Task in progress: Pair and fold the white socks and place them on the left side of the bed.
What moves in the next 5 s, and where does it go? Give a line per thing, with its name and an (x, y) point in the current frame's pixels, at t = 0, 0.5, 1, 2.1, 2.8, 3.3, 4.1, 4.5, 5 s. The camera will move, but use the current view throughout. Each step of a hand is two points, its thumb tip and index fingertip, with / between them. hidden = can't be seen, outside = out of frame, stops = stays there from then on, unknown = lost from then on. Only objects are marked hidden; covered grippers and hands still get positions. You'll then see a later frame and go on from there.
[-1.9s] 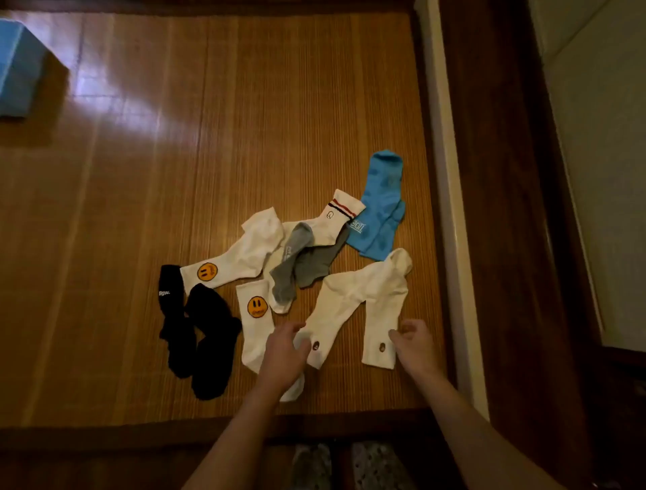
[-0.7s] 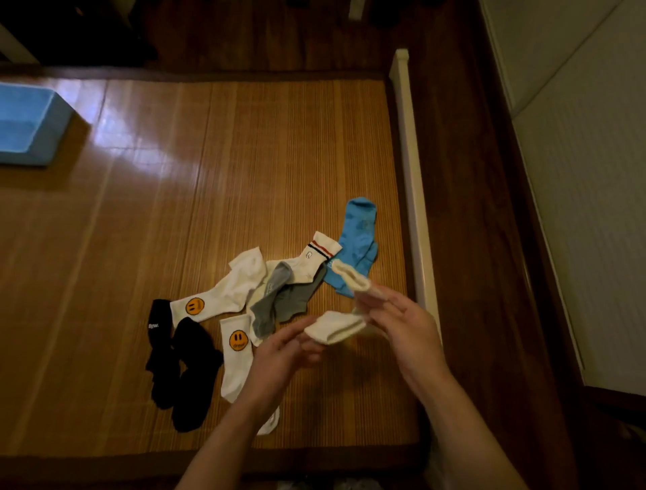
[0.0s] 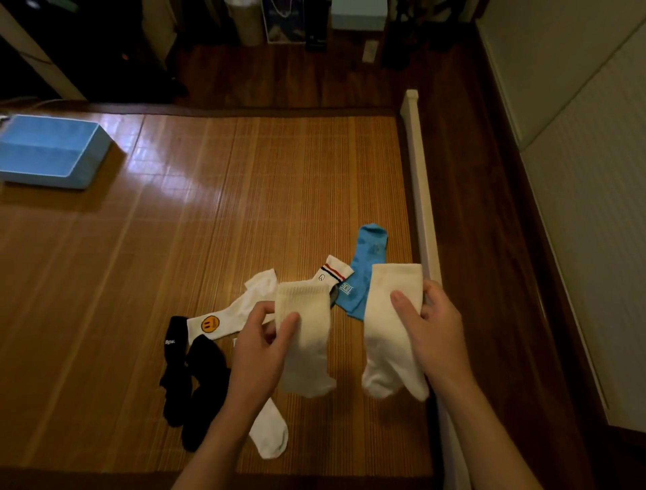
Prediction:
cream-white sock with small logo: (306, 338) (289, 304) (302, 326) (314, 340) (288, 318) (285, 316) (297, 296) (298, 296) (289, 300)
cream-white sock with small logo: (392, 331) (380, 311) (338, 299) (347, 339) (379, 320) (367, 349) (314, 308) (318, 336) (315, 341)
left hand: (294, 313)/(292, 311) (278, 303)/(281, 286) (273, 306)/(295, 311) (308, 311)/(318, 304) (252, 310)/(266, 300) (248, 297)/(268, 290) (301, 313)/(321, 299) (291, 319)/(315, 311) (283, 315)/(308, 302)
right hand: (394, 290)/(403, 280) (386, 289)/(392, 275) (345, 305)/(340, 284) (326, 311)/(333, 282) (396, 304)/(393, 285) (390, 300)/(394, 285) (303, 332)/(319, 284) (310, 331)/(324, 315) (310, 328)/(322, 307)

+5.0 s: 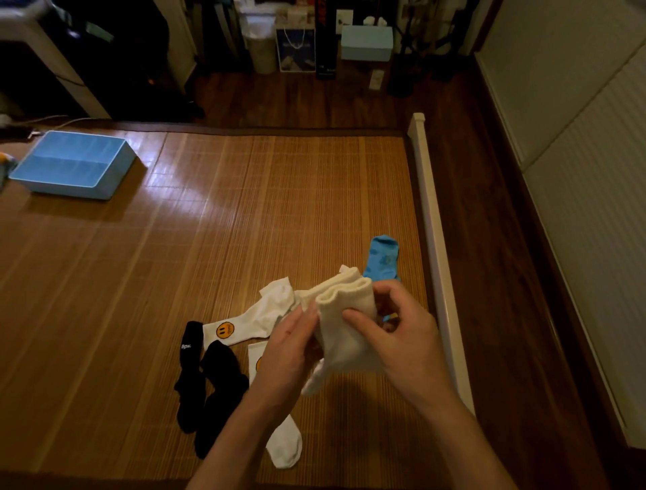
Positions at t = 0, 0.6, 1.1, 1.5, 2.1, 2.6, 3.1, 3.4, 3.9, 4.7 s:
cream-white sock with small logo: (321, 290) (326, 285) (315, 421) (312, 441) (353, 371) (350, 356) (324, 321) (310, 322) (334, 344) (338, 360)
cream-white sock with small logo: (346, 328) (344, 329) (364, 331) (365, 350) (366, 326) (358, 328) (333, 323) (322, 316) (334, 337) (338, 360)
left hand: (314, 305)/(336, 295) (335, 312)/(339, 290) (357, 367)/(357, 363) (343, 378)/(352, 354) (320, 362)/(319, 348) (297, 323)/(295, 313) (325, 326)/(328, 313) (331, 318)/(329, 314) (302, 331)/(313, 322) (320, 332)/(337, 330)
right hand: (344, 314)/(355, 295) (340, 304)/(360, 266) (389, 247)/(390, 243) (412, 280)/(407, 282) (393, 288)/(395, 276) (405, 308)/(414, 295) (350, 346)/(346, 309) (336, 351)/(327, 313) (364, 330)/(357, 323) (356, 315)/(349, 301)

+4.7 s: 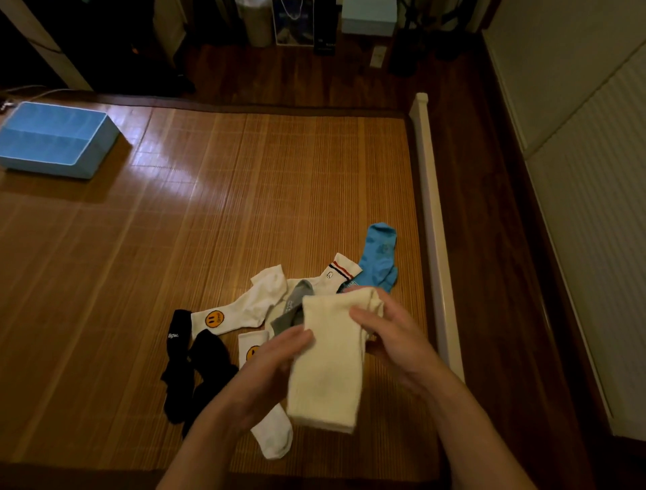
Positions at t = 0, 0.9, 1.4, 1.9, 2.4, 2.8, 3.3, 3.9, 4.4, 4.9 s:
cream-white sock with small logo: (331, 359) (347, 360) (348, 363) (333, 364) (324, 369) (326, 359) (322, 373) (327, 348) (330, 361) (328, 341)
cream-white sock with small logo: (331, 359) (347, 360) (344, 363) (333, 364) (324, 369) (326, 359) (322, 373) (327, 348) (330, 361) (328, 341)
left hand: (312, 330)/(330, 326) (328, 322)/(332, 304) (331, 327)/(335, 311) (334, 333)/(338, 323) (322, 319)/(336, 324) (327, 343)/(329, 317) (330, 361)/(331, 332) (326, 343)/(324, 323) (333, 383)/(334, 330) (335, 356)/(325, 328)
right hand: (351, 310)/(344, 295) (355, 310)/(347, 286) (359, 325)/(351, 320) (349, 333)/(332, 302) (330, 348)/(318, 314) (332, 339)/(329, 305) (330, 357)/(331, 328) (336, 358)/(333, 317) (326, 395)/(324, 318) (315, 373)/(342, 332)

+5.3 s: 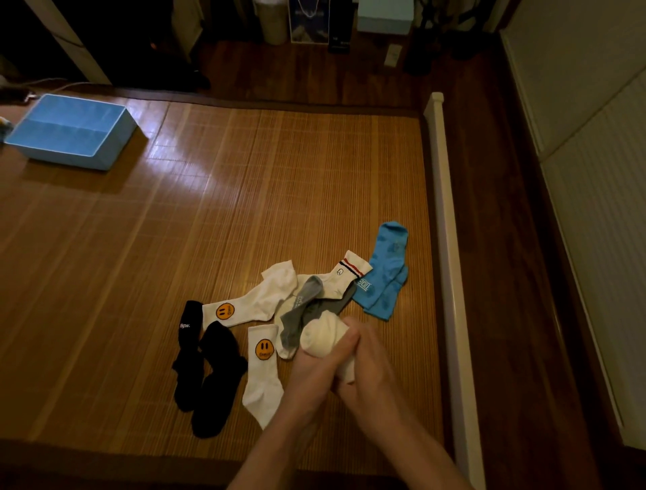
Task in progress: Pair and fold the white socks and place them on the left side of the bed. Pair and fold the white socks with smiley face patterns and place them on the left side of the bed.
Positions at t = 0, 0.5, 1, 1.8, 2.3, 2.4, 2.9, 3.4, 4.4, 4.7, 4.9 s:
cream-white sock with small logo: (326, 337) (349, 342) (367, 344) (353, 355) (233, 382) (207, 393) (156, 373) (114, 376) (133, 379) stops
cream-white sock with small logo: (326, 337) (349, 342) (367, 344) (353, 355) (233, 382) (207, 393) (156, 373) (114, 376) (133, 379) stops
white smiley face sock: (262, 382) (262, 382) (262, 382) (262, 382) (262, 382) (262, 382) (262, 382) (230, 381) (271, 374) (288, 345) (298, 340)
left hand: (363, 334)/(347, 322) (364, 347)/(358, 326) (407, 356)/(385, 337) (368, 338)/(362, 339) (235, 374)/(234, 373) (201, 382)/(183, 383) (158, 366)/(125, 348) (153, 354)/(150, 335) (270, 384)/(277, 381) (280, 359)/(290, 339) (282, 337)/(293, 329)
right hand: (325, 371)/(338, 317) (331, 378)/(354, 316) (360, 370)/(373, 326) (366, 360)/(376, 327) (229, 384)/(239, 360) (213, 387)/(222, 366) (276, 380)/(282, 368) (213, 350)/(208, 343) (267, 397)/(272, 391) (296, 329)/(290, 333) (299, 315)/(301, 316)

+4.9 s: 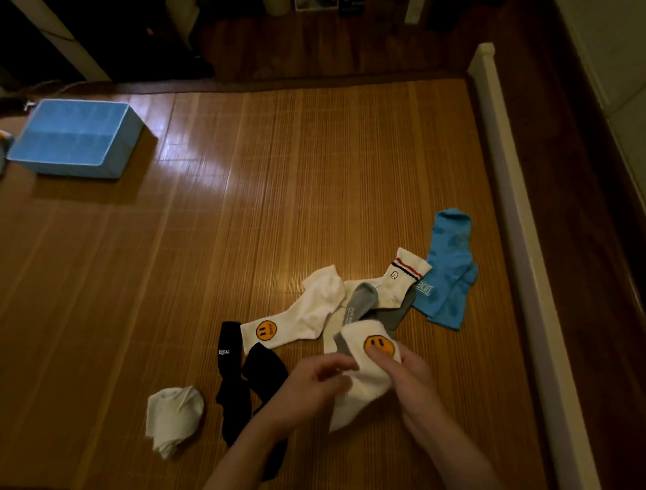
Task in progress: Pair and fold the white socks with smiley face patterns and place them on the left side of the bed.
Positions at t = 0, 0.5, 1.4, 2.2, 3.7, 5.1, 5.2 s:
white smiley face sock: (365, 374) (426, 390) (431, 360) (466, 403) (402, 382) (398, 403) (405, 378)
white smiley face sock: (299, 315) (303, 315) (387, 345) (381, 345) (362, 332) (401, 411) (408, 385)
left hand: (348, 374)/(364, 367) (292, 332)/(289, 328) (386, 309)/(376, 290) (380, 333)/(398, 344) (315, 305)/(342, 286) (372, 424)/(370, 380) (371, 448)/(356, 365)
right hand: (367, 346)/(366, 342) (433, 364)/(429, 361) (435, 365)/(432, 338) (464, 356)/(446, 329) (464, 296)/(452, 269) (459, 333)/(436, 324) (470, 334)/(452, 319)

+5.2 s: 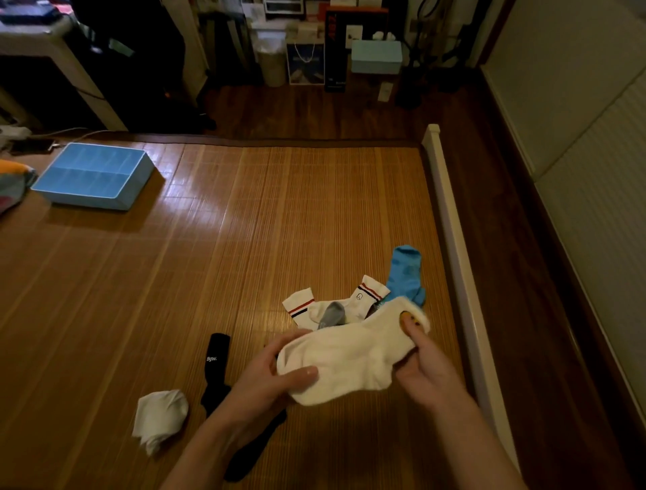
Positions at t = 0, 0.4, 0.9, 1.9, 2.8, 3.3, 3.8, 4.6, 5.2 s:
white smiley face sock: (353, 354) (374, 340) (377, 348) (379, 362) (344, 383) (355, 384) (355, 385) (325, 354) (330, 356)
white smiley face sock: (353, 354) (374, 340) (377, 348) (379, 362) (348, 373) (355, 384) (355, 385) (325, 354) (330, 356)
left hand: (322, 378)/(317, 337) (316, 360)/(306, 332) (307, 349)/(304, 354) (337, 395)/(343, 384) (332, 363)/(354, 364) (343, 418)/(351, 376) (351, 409)/(353, 384) (306, 341)/(319, 335) (305, 359)/(312, 334)
right hand: (397, 320)/(389, 315) (425, 309)/(418, 303) (430, 317)/(421, 310) (426, 303)/(424, 298) (354, 398)/(341, 362) (375, 338)/(353, 339) (359, 332)/(358, 328) (338, 355)/(335, 352) (355, 361)/(356, 338)

